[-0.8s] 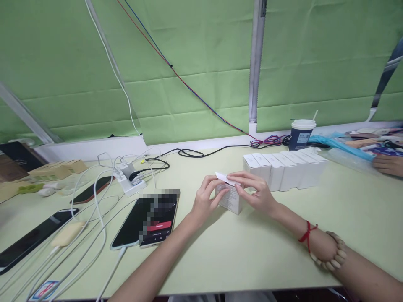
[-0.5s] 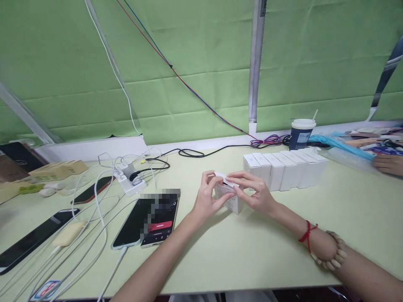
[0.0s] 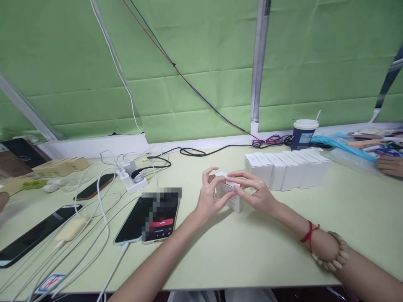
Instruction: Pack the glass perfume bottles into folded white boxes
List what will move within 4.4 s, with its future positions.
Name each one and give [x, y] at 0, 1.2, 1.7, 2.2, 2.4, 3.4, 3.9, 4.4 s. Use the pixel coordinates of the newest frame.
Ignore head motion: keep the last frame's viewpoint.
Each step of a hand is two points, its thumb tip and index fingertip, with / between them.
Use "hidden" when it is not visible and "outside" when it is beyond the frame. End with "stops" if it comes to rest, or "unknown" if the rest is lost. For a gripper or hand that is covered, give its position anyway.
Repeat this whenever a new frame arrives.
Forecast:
white perfume box: [229, 193] [234, 175] [241, 173] [239, 155] [241, 154] [244, 148] stops
white perfume box: [254, 167] [254, 167] [250, 171] [249, 155] [250, 152] [254, 144] stops
white perfume box: [265, 170] [265, 170] [259, 171] [257, 164] [257, 164] [262, 155] [260, 159] [262, 159]
white perfume box: [276, 172] [276, 172] [270, 172] [266, 168] [266, 168] [270, 159] stops
white perfume box: [288, 171] hidden [280, 172] [277, 167] [277, 167] [279, 160] [279, 156] [285, 155]
white perfume box: [299, 170] [299, 170] [292, 169] [274, 146] [266, 145] [270, 140] [286, 147] [291, 147]
white perfume box: [309, 169] [309, 169] [304, 167] [282, 148] [275, 146] [277, 142] [292, 149] [299, 153]
white perfume box: [319, 168] [319, 168] [314, 166] [289, 148] [283, 148] [286, 143] [299, 150] [305, 153]
left hand: [233, 192]/[226, 184] [236, 190]/[233, 180] [250, 191]/[245, 186] [245, 169]/[240, 166] [247, 165]/[239, 162] [287, 162]/[280, 144] [288, 159]/[268, 148] [291, 154]/[279, 141]
right hand: [237, 187]/[226, 180] [267, 153]/[265, 146] [295, 178]/[309, 162] [279, 162]/[287, 155] [274, 161]/[281, 152] [269, 144]/[276, 138] [278, 148]/[285, 141] [289, 148]/[291, 142]

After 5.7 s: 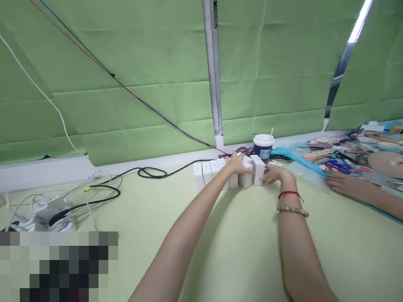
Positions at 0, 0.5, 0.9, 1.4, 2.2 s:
white perfume box: [199, 178] [199, 178] [201, 184] [201, 182] [197, 186]
white perfume box: [207, 174] [207, 174] [209, 183] [208, 178] [203, 185]
white perfume box: [215, 169] [215, 169] [216, 177] [218, 175] [216, 179]
left hand: [254, 173]/[244, 154] [248, 176]/[253, 159] [221, 186]/[219, 158] [213, 182]/[208, 155] [214, 182]/[214, 161]
right hand: [260, 182]/[255, 172] [253, 183]/[248, 169] [249, 177]/[247, 161] [248, 174]/[248, 164] [217, 176]/[210, 165]

